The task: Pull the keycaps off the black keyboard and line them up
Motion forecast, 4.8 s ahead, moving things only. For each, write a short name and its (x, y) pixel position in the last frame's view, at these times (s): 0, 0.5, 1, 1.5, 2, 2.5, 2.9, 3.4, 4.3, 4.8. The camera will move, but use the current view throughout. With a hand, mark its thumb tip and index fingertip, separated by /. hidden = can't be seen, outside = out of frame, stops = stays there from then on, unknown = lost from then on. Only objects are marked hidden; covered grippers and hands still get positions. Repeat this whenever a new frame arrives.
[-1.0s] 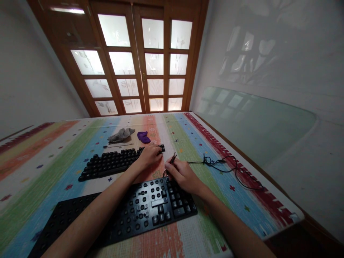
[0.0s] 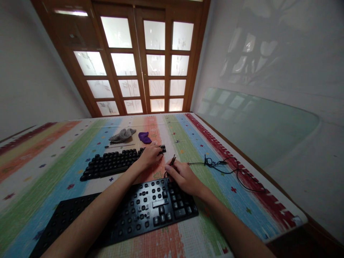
wire keycap puller with black handle: (172, 163) (171, 163) (172, 166) (172, 178) (167, 182) (164, 177) (168, 170) (170, 173) (171, 173) (172, 169)
left hand: (161, 154)/(161, 157) (161, 154)/(161, 156) (153, 165)/(153, 167) (159, 195)/(164, 191) (159, 194)/(164, 192) (158, 194)/(163, 191) (158, 195)/(162, 193) (164, 194)/(166, 181) (164, 197)/(164, 190) (163, 183)/(166, 177)
right hand: (165, 167)/(167, 173) (164, 167)/(167, 174) (163, 171)/(168, 178) (164, 184)/(168, 188) (160, 190)/(163, 193) (159, 177)/(164, 185) (162, 169)/(166, 181) (168, 166)/(167, 174) (171, 166)/(169, 174) (172, 162)/(171, 169)

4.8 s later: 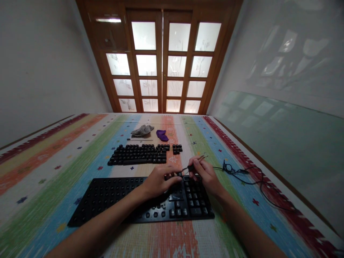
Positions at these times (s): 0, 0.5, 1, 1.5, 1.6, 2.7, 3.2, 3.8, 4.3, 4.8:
wire keycap puller with black handle: (192, 167) (196, 161) (201, 157) (200, 157) (200, 157) (199, 159) (186, 181) (181, 190) (184, 174) (186, 178)
black keycap: (178, 175) (176, 162) (181, 152) stops
black keycap: (178, 204) (178, 204) (178, 204) (178, 204) (178, 204) (178, 204) (178, 204) (178, 204) (178, 204) (177, 193)
left hand: (182, 179)/(183, 174) (179, 164)/(178, 161) (180, 155)/(182, 154) (182, 153)/(182, 154) (182, 152)/(182, 154) (175, 151)/(176, 151) (171, 197)/(176, 198) (171, 197)/(177, 198) (170, 196)/(177, 197) (177, 198)/(178, 179)
right hand: (193, 160)/(190, 167) (199, 154)/(194, 160) (204, 151)/(199, 156) (203, 151)/(198, 157) (202, 151)/(197, 157) (201, 153)/(195, 159) (178, 185)/(182, 194) (175, 202)/(175, 206) (178, 172)/(182, 185) (185, 175)/(182, 181)

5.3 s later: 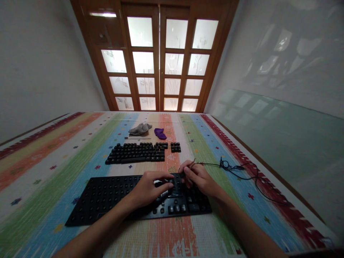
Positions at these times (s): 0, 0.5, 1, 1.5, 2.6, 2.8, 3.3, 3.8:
wire keycap puller with black handle: (185, 172) (186, 167) (186, 167) (186, 167) (188, 165) (188, 165) (188, 166) (183, 187)
black keycap: (175, 184) (173, 172) (175, 158) (176, 156) stops
left hand: (172, 186)/(175, 180) (172, 171)/(175, 169) (173, 161)/(177, 162) (174, 160)/(177, 161) (175, 155)/(176, 155) (176, 155)/(176, 154) (175, 155)/(176, 154) (165, 183)/(166, 186)
right hand: (184, 169)/(180, 175) (186, 162)/(183, 168) (186, 161)/(184, 169) (185, 162)/(184, 170) (183, 164)/(184, 175) (183, 164)/(184, 174) (183, 165)/(183, 174) (173, 198)/(177, 203)

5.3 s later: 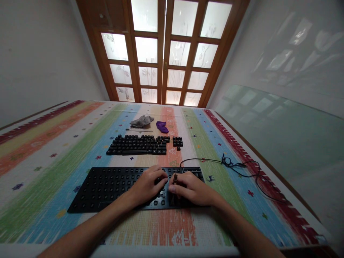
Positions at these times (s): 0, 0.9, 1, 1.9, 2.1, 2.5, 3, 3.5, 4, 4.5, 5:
wire keycap puller with black handle: (175, 182) (184, 171) (185, 171) (188, 168) (189, 171) (191, 172) (189, 179) (188, 182) (181, 183) (183, 170) (186, 173)
black keycap: (171, 201) (173, 183) (174, 182) (174, 153) stops
black keycap: (177, 201) (177, 201) (177, 201) (177, 201) (177, 201) (177, 201) (177, 201) (177, 201) (177, 201) (177, 201) (176, 186)
left hand: (166, 179)/(167, 183) (173, 190)/(176, 173) (175, 190)/(177, 175) (175, 157)/(177, 156) (174, 154)/(176, 155) (175, 153)/(175, 155) (174, 154)/(175, 154) (174, 184)/(177, 182) (174, 182)/(177, 183) (172, 182)/(177, 180) (178, 196)/(181, 170)
right hand: (170, 188)/(172, 192) (184, 165)/(181, 175) (185, 165)/(180, 173) (185, 167)/(185, 178) (185, 171)/(189, 184) (186, 172)/(191, 184) (181, 183)/(191, 190) (180, 191)/(185, 198) (175, 192)/(176, 195) (177, 170)/(182, 181) (187, 167)/(180, 174)

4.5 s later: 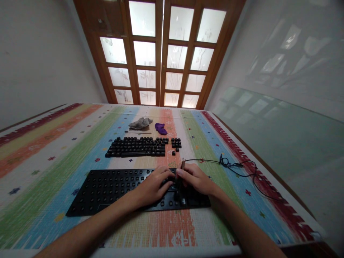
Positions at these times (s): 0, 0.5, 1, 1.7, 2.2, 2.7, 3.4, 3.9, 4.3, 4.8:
wire keycap puller with black handle: (181, 171) (185, 173) (186, 167) (185, 166) (186, 166) (186, 166) (185, 167) (186, 173) (190, 177) (188, 190)
black keycap: (177, 201) (175, 187) (172, 176) (178, 154) stops
left hand: (171, 183)/(176, 181) (177, 197)/(180, 170) (173, 180)/(172, 175) (177, 156)/(178, 155) (176, 155)/(176, 156) (176, 155)/(174, 157) (173, 154)/(173, 155) (173, 155)/(173, 154) (176, 170)/(176, 173) (178, 180)/(179, 181)
right hand: (176, 171)/(180, 182) (185, 167)/(179, 174) (185, 162)/(183, 171) (182, 166)/(185, 176) (182, 167)/(186, 178) (181, 168)/(185, 178) (181, 169)/(184, 178) (182, 176)/(184, 183) (185, 182)/(192, 191) (184, 206)/(183, 205)

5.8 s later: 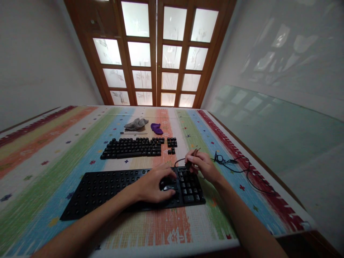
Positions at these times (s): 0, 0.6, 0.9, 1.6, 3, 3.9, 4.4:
black keycap: (175, 185) (174, 178) (168, 165) (174, 143) (177, 149) stops
left hand: (173, 193)/(177, 182) (175, 177)/(177, 177) (169, 162)/(172, 163) (178, 142)/(174, 143) (177, 152)/(182, 147) stops
right hand: (186, 157)/(186, 164) (192, 151)/(190, 158) (191, 152)/(188, 159) (189, 153)/(187, 160) (188, 155)/(185, 162) stops

